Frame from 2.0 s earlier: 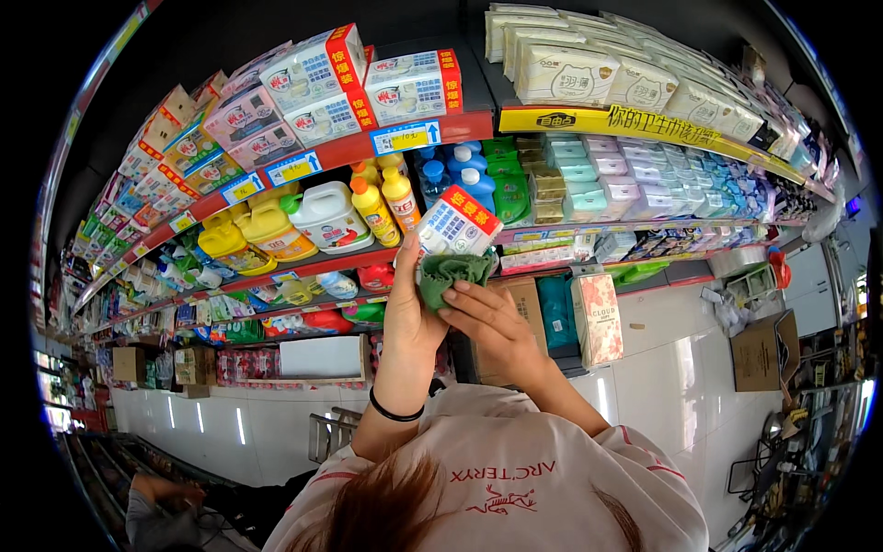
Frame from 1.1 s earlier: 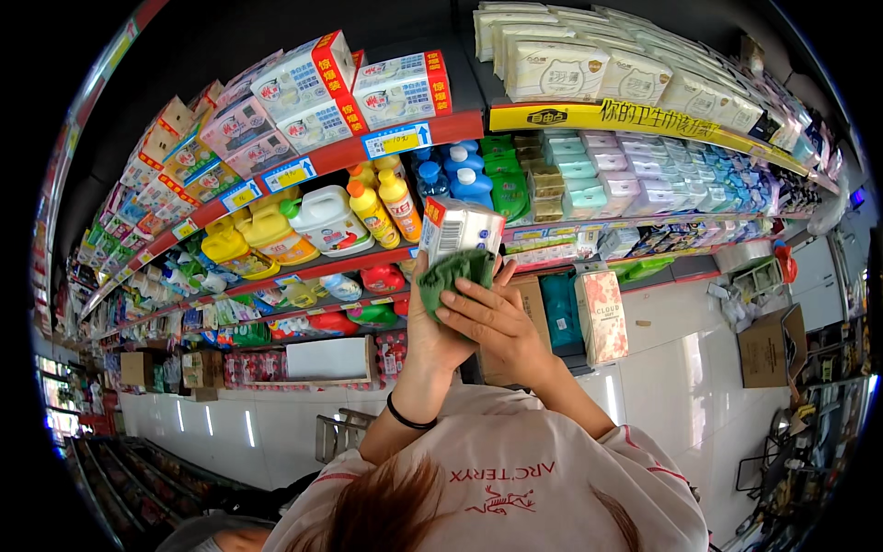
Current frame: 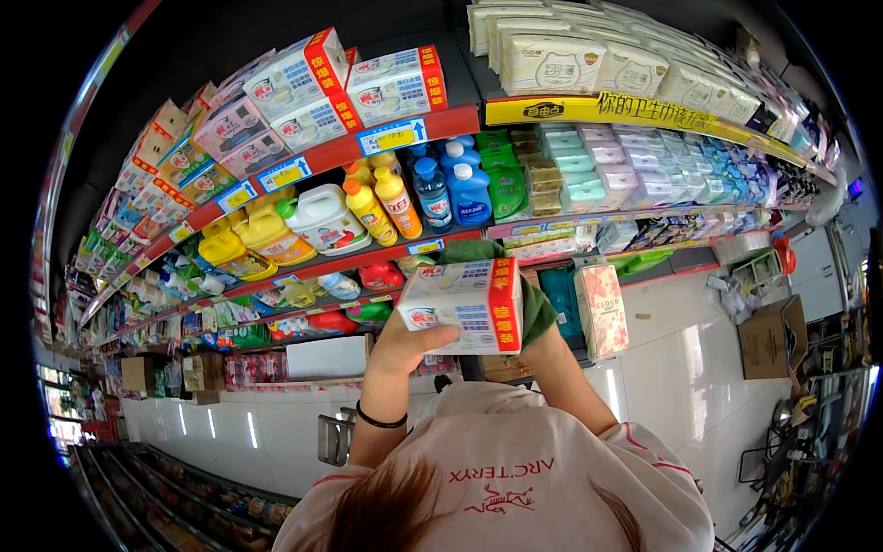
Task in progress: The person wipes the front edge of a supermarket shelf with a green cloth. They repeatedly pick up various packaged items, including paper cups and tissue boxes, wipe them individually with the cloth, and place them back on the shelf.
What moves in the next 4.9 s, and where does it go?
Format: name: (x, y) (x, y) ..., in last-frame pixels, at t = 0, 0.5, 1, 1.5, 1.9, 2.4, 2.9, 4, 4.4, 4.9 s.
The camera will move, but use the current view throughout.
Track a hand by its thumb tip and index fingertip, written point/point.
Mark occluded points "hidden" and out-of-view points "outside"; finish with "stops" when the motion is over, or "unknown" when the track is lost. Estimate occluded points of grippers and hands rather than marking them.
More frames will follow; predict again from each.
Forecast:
green cloth: (528, 301) (508, 283) (551, 286) (555, 296) (552, 307) (530, 308) (529, 265) (483, 282) (489, 6) (473, 37)
white soap pack with red stripe: (462, 305) (479, 283) (509, 285) (502, 302) (490, 299) (492, 295) (482, 354) (400, 289) outside (396, 47)
left hand: (453, 332)/(445, 269) (509, 317)/(463, 244) (508, 320)/(463, 253) (487, 319)/(475, 270) (451, 295)/(465, 276) (508, 317)/(447, 274) (431, 384)/(475, 318) (350, 300)/(414, 250) (317, 327)/(351, 283) (303, 321)/(328, 285)
right hand: (524, 259)/(489, 255) (532, 278)/(502, 242) (579, 252)/(536, 243) (562, 242)/(523, 244) (500, 303)/(514, 262) (543, 269)/(512, 258) (541, 242)/(531, 238) (469, 323)/(431, 231) (424, 2)/outside (437, 61)/(420, 36)

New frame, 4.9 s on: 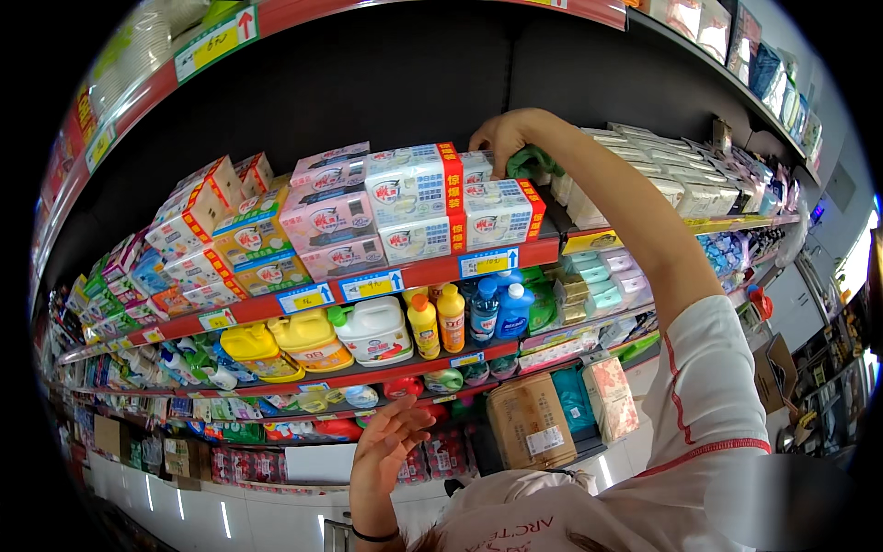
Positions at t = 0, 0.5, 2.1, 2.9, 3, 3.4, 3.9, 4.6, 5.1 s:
green cloth: (531, 163) (573, 151) (668, 393) (632, 383) (646, 366) (563, 373) (603, 343) (569, 344) (610, 335)
white soap pack with red stripe: (502, 213) (502, 213) (634, 361) (598, 383) (594, 376) (577, 346) (567, 360) (551, 367) (559, 363)
left hand: (394, 436)/(409, 398) (429, 424)/(445, 391) (463, 536)/outside (595, 415)/(572, 342) (591, 412)/(557, 353) (574, 396)/(542, 355) (574, 388)/(516, 352) (523, 367)/(525, 347) (512, 366)/(541, 347)
right hand: (504, 185)/(477, 153) (553, 152)/(546, 150) (636, 396)/(657, 348) (610, 396)/(610, 339) (618, 377)/(628, 320) (562, 390)/(566, 371) (620, 317)/(613, 314) (574, 372)/(575, 357) (608, 332)/(612, 324)

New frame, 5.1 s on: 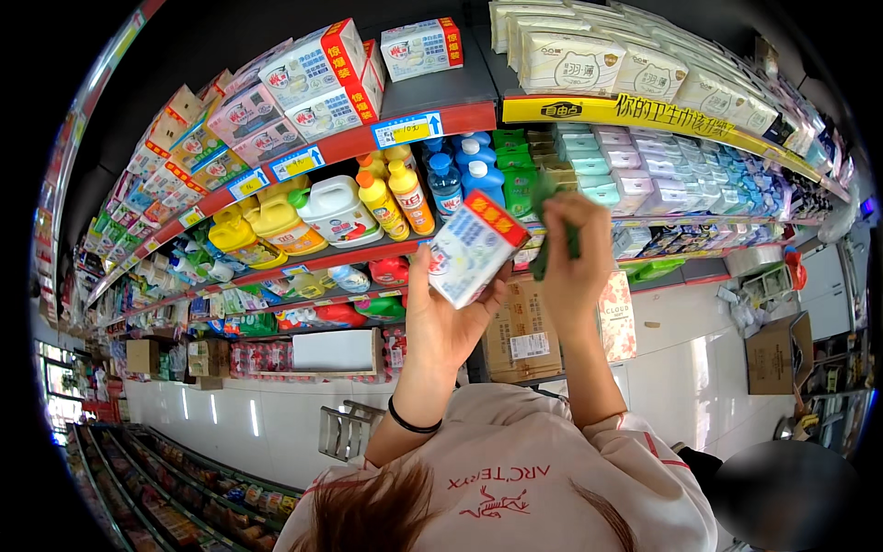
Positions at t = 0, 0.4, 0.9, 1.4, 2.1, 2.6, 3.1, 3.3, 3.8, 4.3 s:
green cloth: (549, 225) (532, 219) (546, 205) (604, 218) (516, 327) (544, 261) (524, 325) (520, 326) (534, 276) (530, 306)
white soap pack with red stripe: (473, 248) (478, 242) (485, 238) (488, 268) (505, 278) (501, 275) (482, 275) (493, 277) (484, 280) (461, 283)
left hand: (419, 246)/(469, 230) (446, 248)/(490, 230) (449, 246)/(497, 231) (463, 279)/(497, 249) (486, 287)/(476, 244) (506, 287)/(462, 224) (413, 289)/(469, 223) (481, 289)/(474, 228) (472, 291)/(467, 254) (418, 268)/(479, 259)
right hand: (549, 221)/(551, 210) (527, 227)/(526, 210) (539, 213)/(541, 205) (608, 200)/(608, 184) (548, 245)/(518, 240) (562, 246)/(548, 211) (538, 250)/(519, 232) (540, 253)/(517, 241) (554, 264)/(535, 223) (519, 281)/(518, 242)

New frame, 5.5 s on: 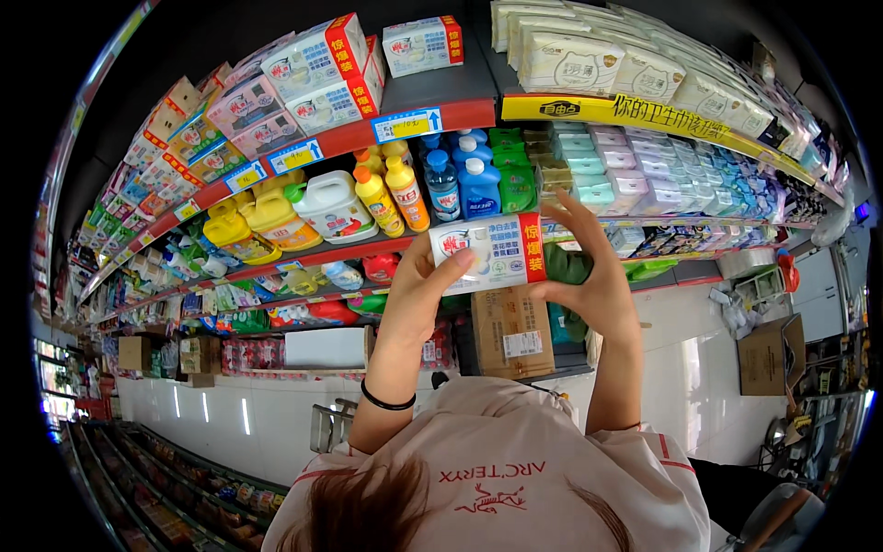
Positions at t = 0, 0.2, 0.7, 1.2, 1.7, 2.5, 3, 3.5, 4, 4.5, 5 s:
green cloth: (567, 276) (564, 308) (596, 271) (628, 332) (630, 334) (623, 338) (614, 346) (597, 328) (599, 332) (601, 322) (537, 77)
white soap pack with red stripe: (422, 46) (422, 46) (422, 46) (422, 46) (422, 46) (414, 43) (431, 1) (451, 22) (466, 23) (470, 22) (474, 21)
white soap pack with red stripe: (487, 253) (503, 255) (515, 162) (467, 55) (477, 61) (475, 66) stops
left hand: (468, 254)/(460, 227) (487, 275)/(465, 218) (485, 205)/(497, 120) (457, 81)/(450, 29) (476, 84)/(467, 40) (396, 54)/(414, 20) (415, 12)/outside (451, 26)/outside (468, 26)/outside (476, 50)/(390, 30) (471, 69)/(444, 44)
right hand: (529, 280)/(558, 197) (530, 290)/(542, 226) (563, 268)/(589, 204) (623, 303)/(632, 279) (628, 307)/(636, 285) (617, 310)/(623, 293) (607, 318)/(611, 303) (585, 304)/(588, 289) (590, 305)/(592, 291) (585, 296)/(589, 280) (510, 77)/(535, 45)

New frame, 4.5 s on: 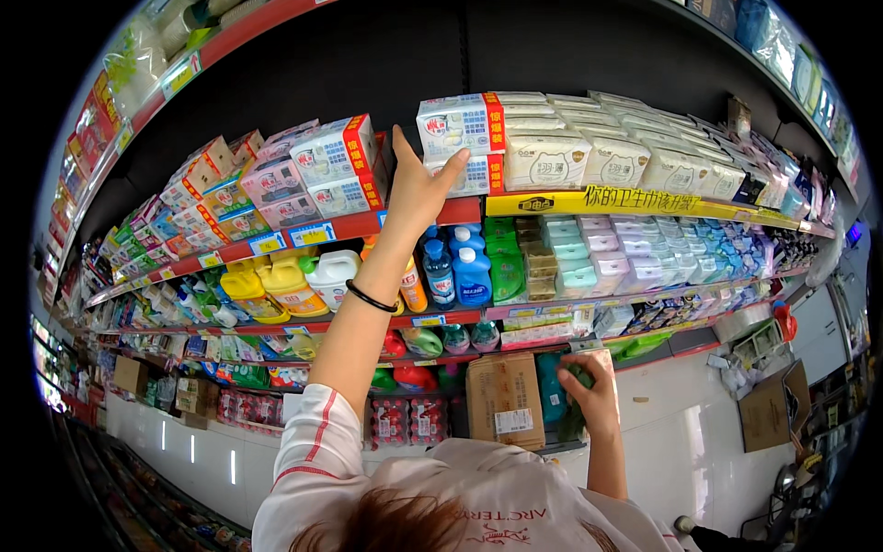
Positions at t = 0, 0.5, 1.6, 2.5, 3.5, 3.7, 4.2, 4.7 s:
green cloth: (577, 393) (514, 177) (489, 219) (532, 316) (571, 339) (567, 342) (560, 350) (559, 339)
white soap pack with red stripe: (461, 127) (454, 128) (435, 133) (487, 255) (456, 128) (460, 124) (457, 128) (442, 125)
left hand: (463, 154)/(395, 131) (461, 171)/(439, 147) (480, 143)/(392, 119) (414, 230)/(445, 212) (440, 139)/(429, 118) (450, 141)/(439, 117) (468, 145)/(441, 120) (444, 152)/(433, 136)
right hand: (561, 370)/(566, 356) (491, 179)/(513, 147) (464, 217)/(483, 162) (498, 277)/(504, 208) (566, 299)/(568, 280) (562, 302)/(562, 285) (557, 308)/(557, 293) (545, 306)/(555, 276)

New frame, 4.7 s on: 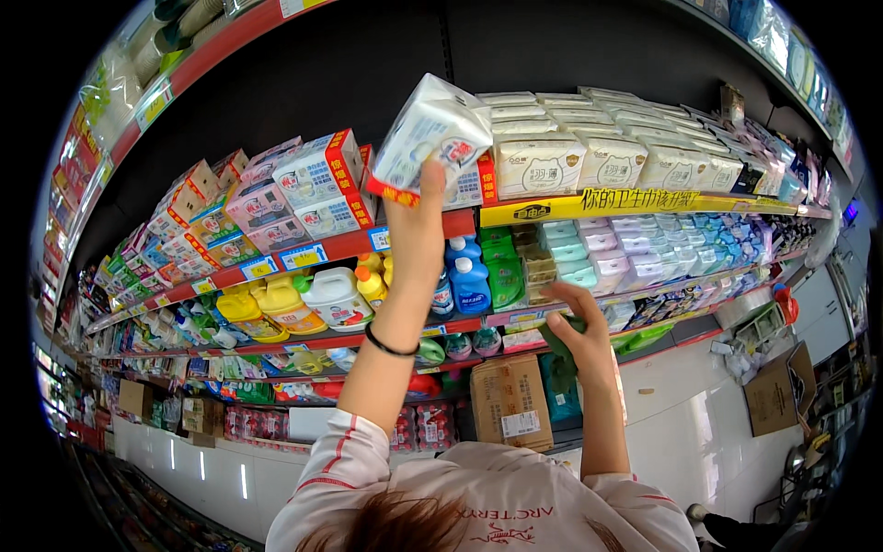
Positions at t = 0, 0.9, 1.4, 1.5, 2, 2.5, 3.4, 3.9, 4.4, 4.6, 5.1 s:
green cloth: (563, 349) (550, 308) (594, 334) (598, 349) (605, 373) (595, 375) (520, 339) (419, 166) (447, 162) (427, 159) (404, 174)
white soap pack with red stripe: (429, 139) (494, 296) (433, 128) (437, 127) (443, 137) (448, 137) (464, 137) stops
left hand: (434, 165)/(421, 147) (475, 331)/(461, 251) (412, 126)/(399, 108) (417, 124)/(403, 109) (443, 145)/(400, 116) (451, 144)/(404, 119) (399, 364)/(375, 319) (315, 426)/(301, 399) (205, 537)/(220, 542) outside outside
right hand: (548, 317)/(556, 284) (525, 328)/(512, 258) (580, 306)/(594, 273) (588, 318)/(599, 290) (602, 338)/(609, 320) (587, 341)/(596, 321) (497, 327)/(508, 294) (354, 180)/(361, 118) (372, 178)/(376, 117) (367, 175)/(369, 118) (348, 177)/(341, 121)

